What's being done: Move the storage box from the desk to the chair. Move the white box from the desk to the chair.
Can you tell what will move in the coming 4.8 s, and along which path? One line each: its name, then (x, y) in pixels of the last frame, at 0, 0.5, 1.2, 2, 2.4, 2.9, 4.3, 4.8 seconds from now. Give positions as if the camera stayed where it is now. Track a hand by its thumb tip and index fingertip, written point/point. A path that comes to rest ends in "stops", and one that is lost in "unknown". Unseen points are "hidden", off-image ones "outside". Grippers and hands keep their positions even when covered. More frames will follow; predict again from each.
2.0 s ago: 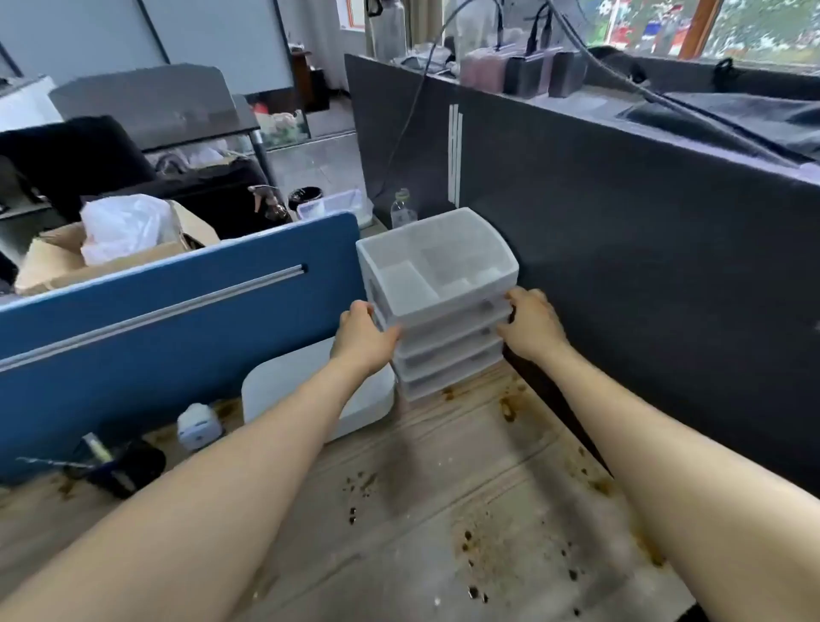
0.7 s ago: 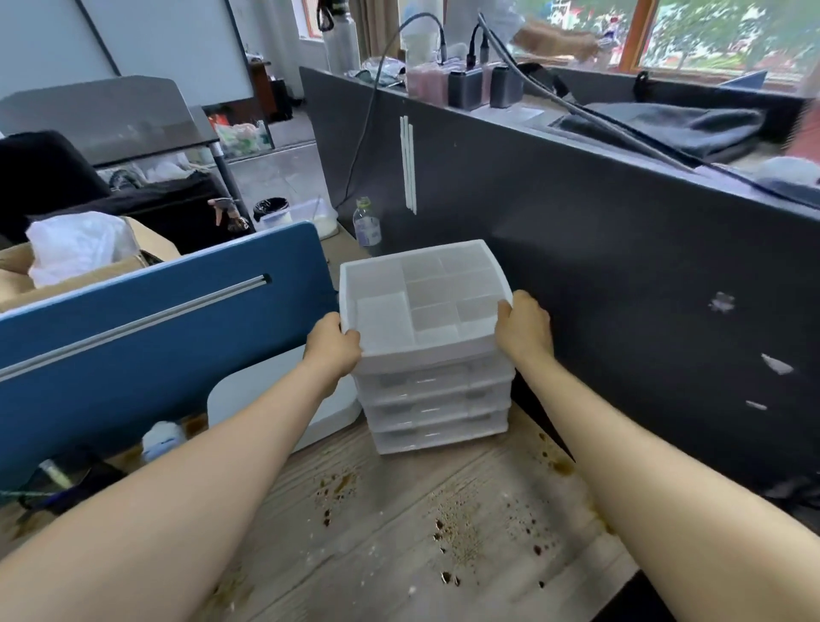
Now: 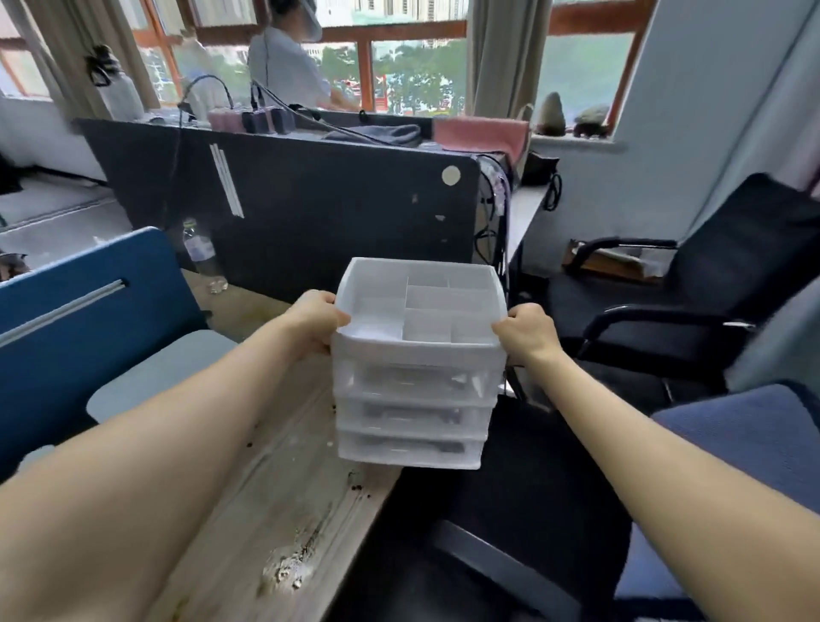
translucent plastic drawer storage box: (416, 359) (591, 372) (568, 380) (555, 383) stops
white rounded lidded box: (160, 378) (160, 378) (160, 378) (160, 378) (160, 378) (160, 378) (180, 375) (295, 339)
left hand: (341, 321)/(354, 319) (523, 330)/(533, 326) (517, 374)/(522, 367) (512, 384)/(509, 371) (487, 374)/(478, 365) (264, 372)/(258, 367) (138, 414)/(122, 426) (250, 367)/(235, 373)
right hand: (505, 326)/(509, 333) (679, 353)/(674, 358) (616, 412)/(625, 403) (591, 416)/(593, 413) (551, 381)/(555, 372) (344, 342)/(349, 334) (234, 353)/(234, 356) (352, 335)/(360, 337)

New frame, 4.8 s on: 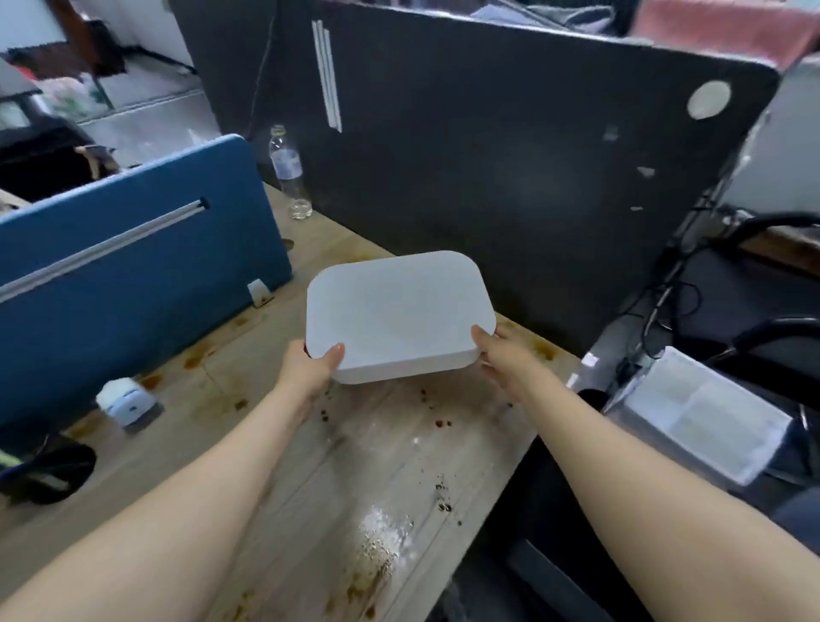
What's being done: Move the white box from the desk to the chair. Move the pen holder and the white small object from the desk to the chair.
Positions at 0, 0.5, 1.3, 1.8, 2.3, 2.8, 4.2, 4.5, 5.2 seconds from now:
white rounded lidded box: (398, 315) (622, 417) (596, 502) (567, 484) (573, 476) stops
small white and blue gadget: (127, 401) (127, 401) (127, 401) (127, 401) (127, 401) (127, 401) (127, 401) (125, 399) (140, 388)
left hand: (341, 343)/(321, 341) (596, 425)/(570, 403) (575, 481)/(564, 460) (541, 472)/(532, 453) (545, 475)/(519, 444) (570, 422)/(561, 404) (26, 489)/outside (14, 480)/outside (27, 480)/(19, 477)
right hand: (472, 323)/(477, 322) (750, 497)/(745, 491) (661, 569)/(663, 568) (624, 545)/(626, 539) (628, 533)/(642, 528) (636, 444)/(643, 428) (148, 403)/(165, 371) (127, 417)/(133, 365) (136, 413)/(142, 378)

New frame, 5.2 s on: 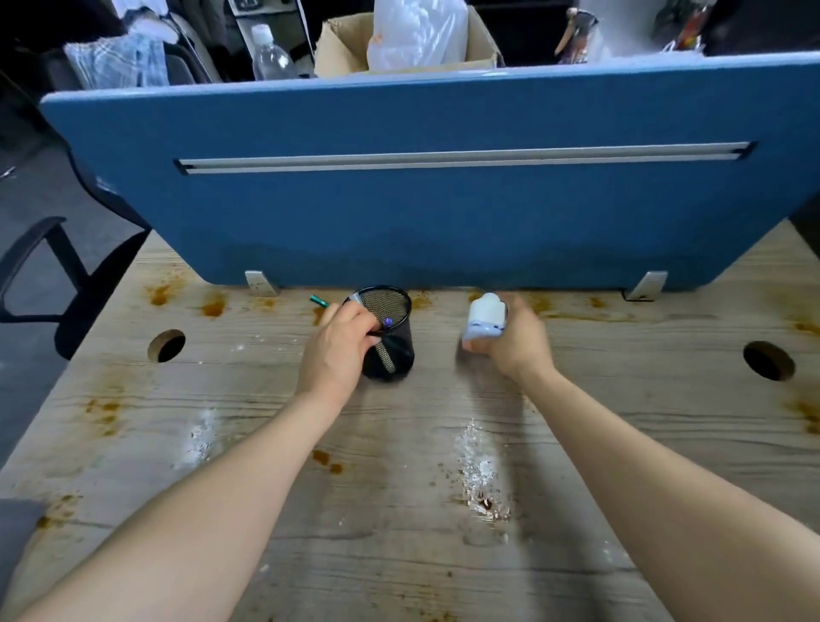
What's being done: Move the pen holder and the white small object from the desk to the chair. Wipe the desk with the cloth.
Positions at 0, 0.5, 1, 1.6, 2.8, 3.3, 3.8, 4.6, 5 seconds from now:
black mesh pen holder with pens: (383, 333) (516, 409) outside hidden outside outside outside hidden hidden
small white and blue gadget: (486, 318) (687, 503) hidden hidden outside outside hidden hidden hidden
left hand: (375, 337)/(372, 330) (500, 403)/(504, 391) outside outside outside outside outside outside outside
right hand: (469, 341)/(492, 308) (635, 500)/(689, 470) unknown

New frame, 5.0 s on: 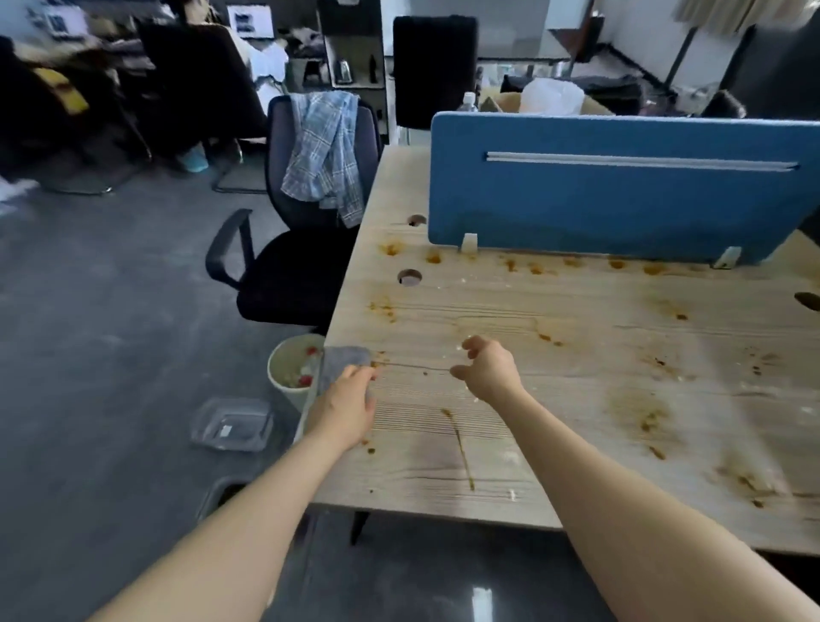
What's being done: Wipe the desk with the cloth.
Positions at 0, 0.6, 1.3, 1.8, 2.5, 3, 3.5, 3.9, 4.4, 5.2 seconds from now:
gray folded cloth: (343, 365) (343, 384) (438, 353) (741, 378) outside outside outside outside outside (793, 258)
left hand: (370, 396)/(376, 371) (296, 414)/(292, 393) (377, 378)/(379, 354) (655, 365)/(653, 345) (798, 348)/(794, 331) outside (793, 297)/(786, 281) (781, 288)/(770, 272) stops
right hand: (451, 367)/(465, 345) (347, 379)/(379, 363) (442, 337)/(450, 332) (754, 357)/(751, 353) outside outside outside outside outside (775, 260)/(772, 244)

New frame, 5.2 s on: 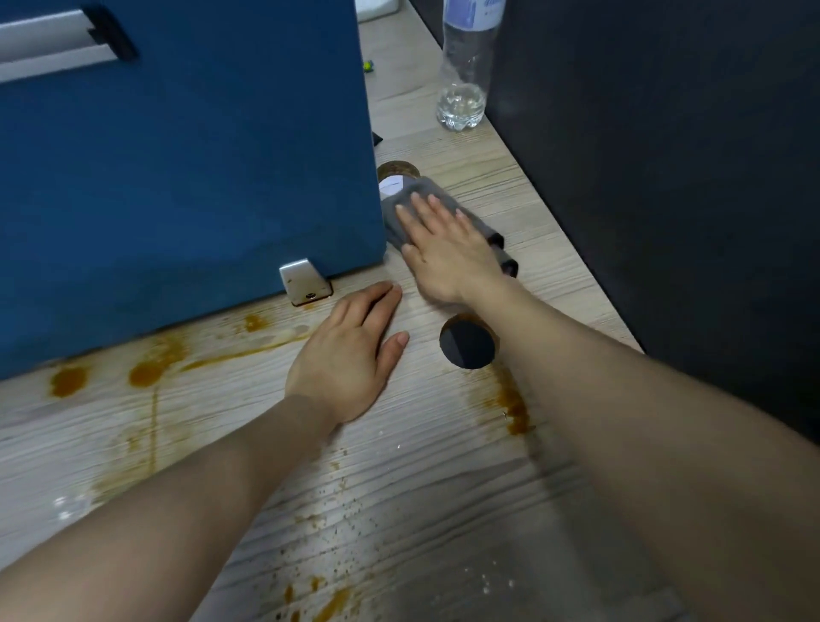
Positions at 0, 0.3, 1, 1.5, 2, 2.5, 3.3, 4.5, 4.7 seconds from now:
gray folded cloth: (439, 224) (495, 198) (447, 242) (482, 272) (495, 280) (528, 256) (423, 302) (446, 384) (492, 396)
left hand: (406, 328)/(397, 281) (405, 326)/(396, 281) (405, 326)/(397, 283) (403, 324)/(396, 281) (403, 324)/(396, 281) (402, 324)/(395, 282) (352, 357)/(345, 318) (348, 383)/(354, 341) (397, 386)/(393, 347)
right hand: (412, 236)/(409, 193) (468, 207)/(476, 167) (429, 260)/(405, 219) (455, 289)/(450, 242) (472, 295)/(464, 246) (499, 270)/(506, 223) (401, 327)/(375, 281) (439, 417)/(382, 374) (486, 432)/(440, 374)

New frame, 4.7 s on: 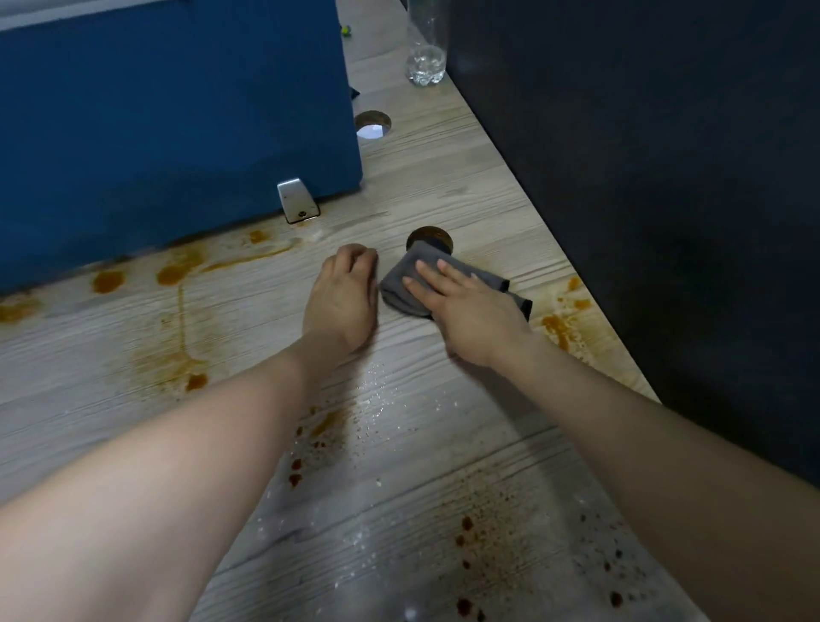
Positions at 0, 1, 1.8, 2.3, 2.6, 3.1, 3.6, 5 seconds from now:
gray folded cloth: (446, 282) (448, 220) (440, 238) (475, 264) (493, 267) (501, 271) (505, 265) (608, 266)
left hand: (372, 277)/(370, 252) (385, 279)/(374, 245) (383, 279)/(374, 248) (384, 279)/(375, 245) (384, 280)/(374, 246) (386, 280)/(376, 245) (384, 278)/(376, 246) (441, 323)/(430, 289)
right hand: (441, 311)/(406, 267) (442, 250)/(412, 197) (435, 252)/(401, 219) (471, 280)/(444, 244) (497, 283)/(466, 237) (476, 290)/(468, 243) (485, 291)/(479, 229) (576, 287)/(576, 283)

